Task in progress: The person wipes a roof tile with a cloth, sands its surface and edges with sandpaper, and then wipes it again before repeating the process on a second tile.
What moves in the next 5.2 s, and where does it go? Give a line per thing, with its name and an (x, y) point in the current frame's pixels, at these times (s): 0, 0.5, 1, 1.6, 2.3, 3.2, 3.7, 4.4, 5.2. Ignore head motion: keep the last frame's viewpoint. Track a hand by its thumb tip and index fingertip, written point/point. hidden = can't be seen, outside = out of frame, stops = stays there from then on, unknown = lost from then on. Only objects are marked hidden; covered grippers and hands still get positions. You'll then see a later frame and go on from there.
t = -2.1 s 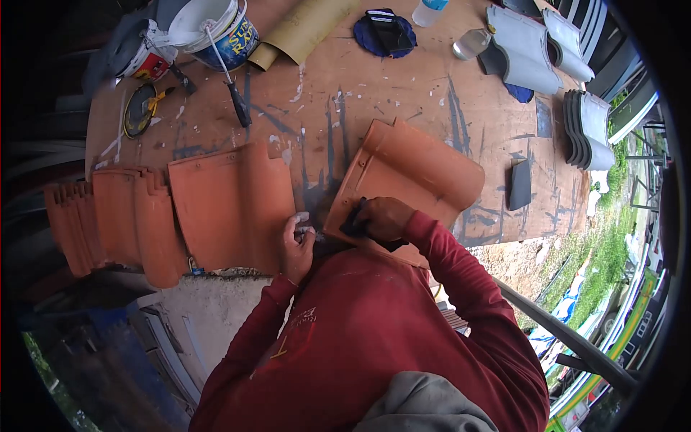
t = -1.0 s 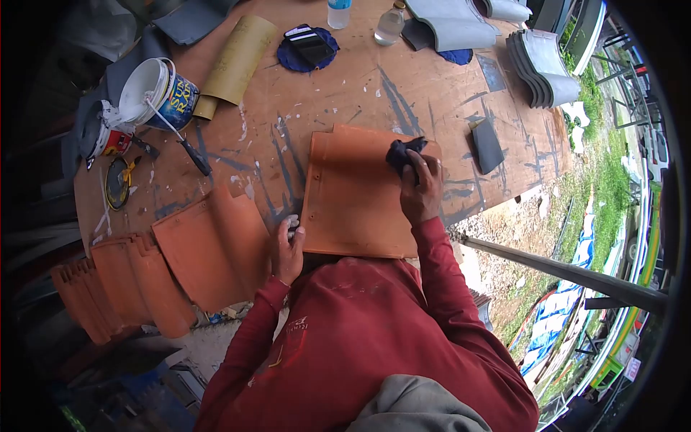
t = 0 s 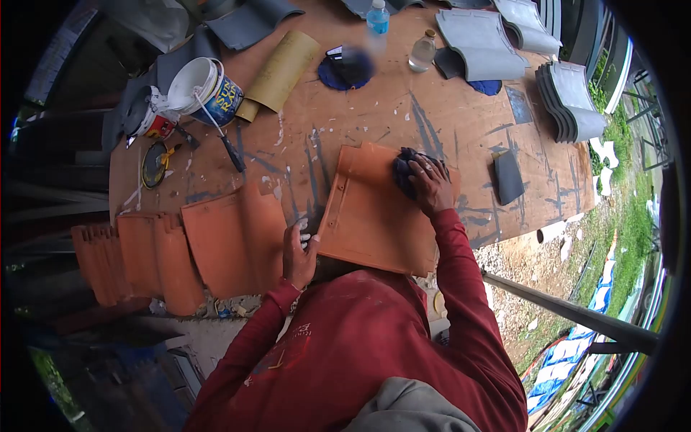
terracotta roof tile: (383, 211) (381, 211) (380, 212) (382, 210) (241, 239) (229, 234) stops
terracotta roof tile: (159, 259) (159, 259) (159, 259) (159, 259) (159, 259) (165, 255) (165, 252) (151, 258) (326, 207)
dark blue cloth: (413, 171) (382, 159) (428, 152) (429, 166) (314, 240) (225, 266) (189, 281) (181, 282) (393, 208)
left hand: (312, 234)/(303, 221) (358, 253)/(364, 258) (368, 253)/(372, 262) (362, 255)/(369, 256) (203, 257)/(197, 259) (137, 295)/(133, 297) (133, 254)/(131, 251) (117, 254)/(111, 254) (260, 224)/(250, 229)
right hand: (418, 171)/(418, 159) (392, 161)/(391, 149) (431, 148)/(429, 142) (423, 149)/(430, 155) (287, 234)/(301, 231) (193, 270)/(202, 262) (175, 279)/(187, 260) (169, 279)/(178, 268) (391, 194)/(401, 190)

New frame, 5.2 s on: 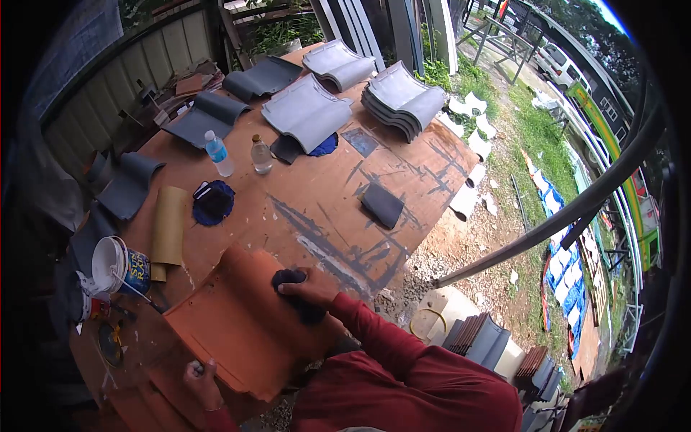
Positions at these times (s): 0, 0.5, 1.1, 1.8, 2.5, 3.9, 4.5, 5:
terracotta roof tile: (253, 322) (296, 269) (294, 269) (298, 275) stops
dark blue cloth: (299, 294) (335, 239) (348, 223) stops
folded dark gray sandpaper: (381, 205) (381, 205) (373, 199) (415, 242) (357, 306) (350, 313) (343, 308) (351, 332)
left hand: (209, 358)/(204, 364) (261, 296)/(254, 300) (274, 298)/(275, 301) (280, 300)/(287, 309) (296, 316)/(300, 322) (296, 315)/(297, 324) (317, 328)/(317, 328) (338, 328)/(342, 319)
right hand: (283, 286)/(294, 278) (328, 229)/(333, 225) (359, 196)/(371, 175) (406, 246)/(403, 234) (350, 321)/(340, 302) (347, 326)/(336, 309) (342, 333)/(338, 309) (353, 348)/(360, 321)

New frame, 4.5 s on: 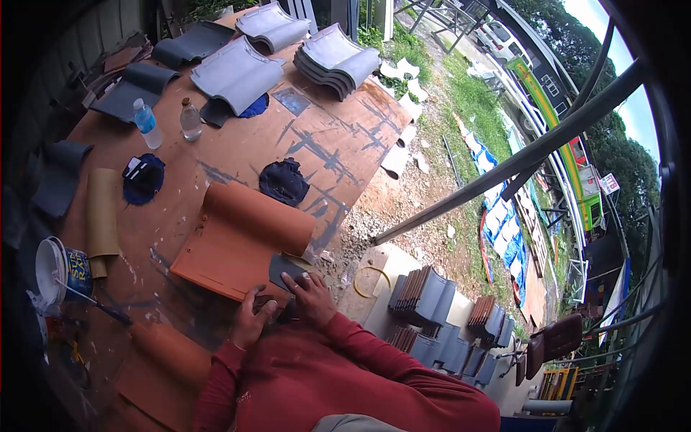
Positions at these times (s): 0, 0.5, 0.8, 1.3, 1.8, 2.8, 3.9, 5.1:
terracotta roof tile: (244, 242) (243, 242) (243, 242) (242, 246) (240, 244) (240, 242) (246, 240) (298, 214)
folded dark gray sandpaper: (289, 271) (302, 297) (301, 298) (295, 285) (297, 270) (297, 269) (292, 284) (321, 218)
left hand: (269, 295)/(268, 296) (289, 291)/(292, 282) (290, 290)/(290, 281) (246, 272)/(243, 259) (250, 273)/(247, 261) (254, 274)/(251, 260) (268, 290)/(263, 271) (261, 263)/(271, 251)
right hand: (294, 296)/(286, 272) (310, 310)/(311, 280) (306, 302)/(300, 293) (292, 292)/(286, 271) (290, 282)/(289, 262) (295, 282)/(290, 259) (295, 296)/(288, 273) (318, 245)/(313, 217)

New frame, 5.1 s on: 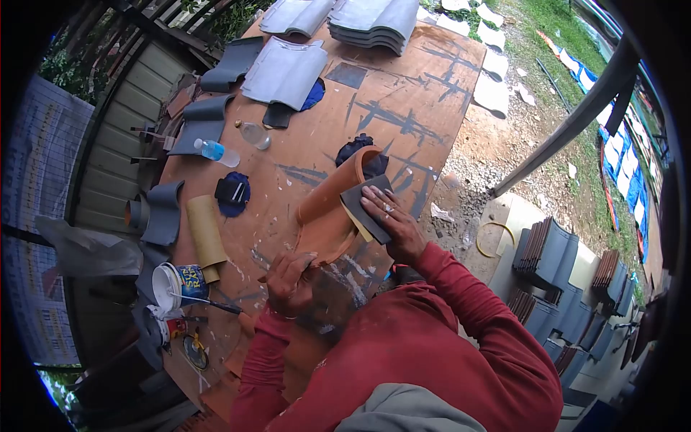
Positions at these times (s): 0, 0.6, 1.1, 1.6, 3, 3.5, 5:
terracotta roof tile: (329, 216) (326, 207) (313, 204) (298, 197) (300, 159) (302, 147) (305, 180)
folded dark gray sandpaper: (369, 207) (380, 186) (358, 210) (329, 197) (317, 148) (332, 126) (367, 161)
left hand: (311, 264)/(313, 254) (308, 248)/(303, 241) (301, 242)/(294, 233) (281, 209)/(274, 200) (267, 151)/(254, 151) (263, 135)/(252, 140) (278, 175)/(267, 165)
right hand: (379, 233)/(358, 209) (384, 202)/(374, 171) (365, 226)/(342, 203) (340, 206)/(318, 181) (336, 154)/(317, 119) (335, 138)/(322, 106) (366, 182)/(368, 152)

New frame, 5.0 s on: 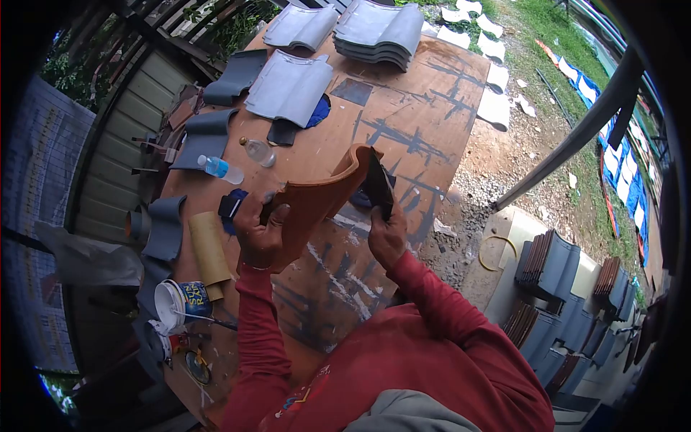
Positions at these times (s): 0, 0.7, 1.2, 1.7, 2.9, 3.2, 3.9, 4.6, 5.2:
terracotta roof tile: (315, 205) (305, 241) (333, 269) (326, 244) (324, 240) (327, 248) stops
dark blue cloth: (369, 191) (369, 191) (369, 191) (369, 191) (369, 182) (358, 162) (315, 264) (291, 223) (274, 226)
folded dark gray sandpaper: (378, 186) (366, 273) hidden hidden (391, 275) stops
left hand: (290, 203)/(278, 191) (333, 247)/(325, 234) (348, 325)/(352, 318) (325, 301)/(329, 291) (359, 271)/(350, 248) (292, 288)/(284, 281) (320, 291)/(310, 288) (319, 295)/(310, 290) (310, 287)/(309, 284)
right hand: (378, 208)/(380, 177) (367, 285)/(362, 258) (378, 271)/(374, 261) (364, 258)/(363, 252) (366, 179)/(368, 166) (359, 153)/(355, 142) (328, 270)/(312, 264) (293, 232)/(285, 225) (285, 230)/(275, 225)

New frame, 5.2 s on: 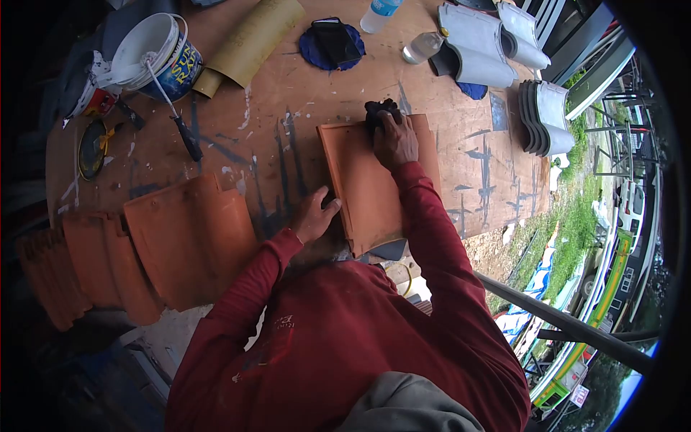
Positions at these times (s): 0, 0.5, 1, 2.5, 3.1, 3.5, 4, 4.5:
dark blue cloth: (381, 117) (390, 241) (389, 249) (443, 191) (440, 208) (470, 205) (397, 148) (398, 139)
left hand: (338, 199)/(326, 187) (312, 204)/(309, 192) (295, 209)/(295, 196) (320, 156)/(312, 142) (300, 203)/(298, 191) (334, 196)/(333, 187) (293, 256)/(288, 252) (325, 244)/(323, 234)
right hand: (383, 131)/(380, 115) (398, 242)/(393, 238) (391, 258)/(384, 259) (447, 194)/(453, 183) (431, 203)/(447, 190) (459, 203)/(469, 193) (367, 147)/(366, 132) (385, 153)/(376, 135)

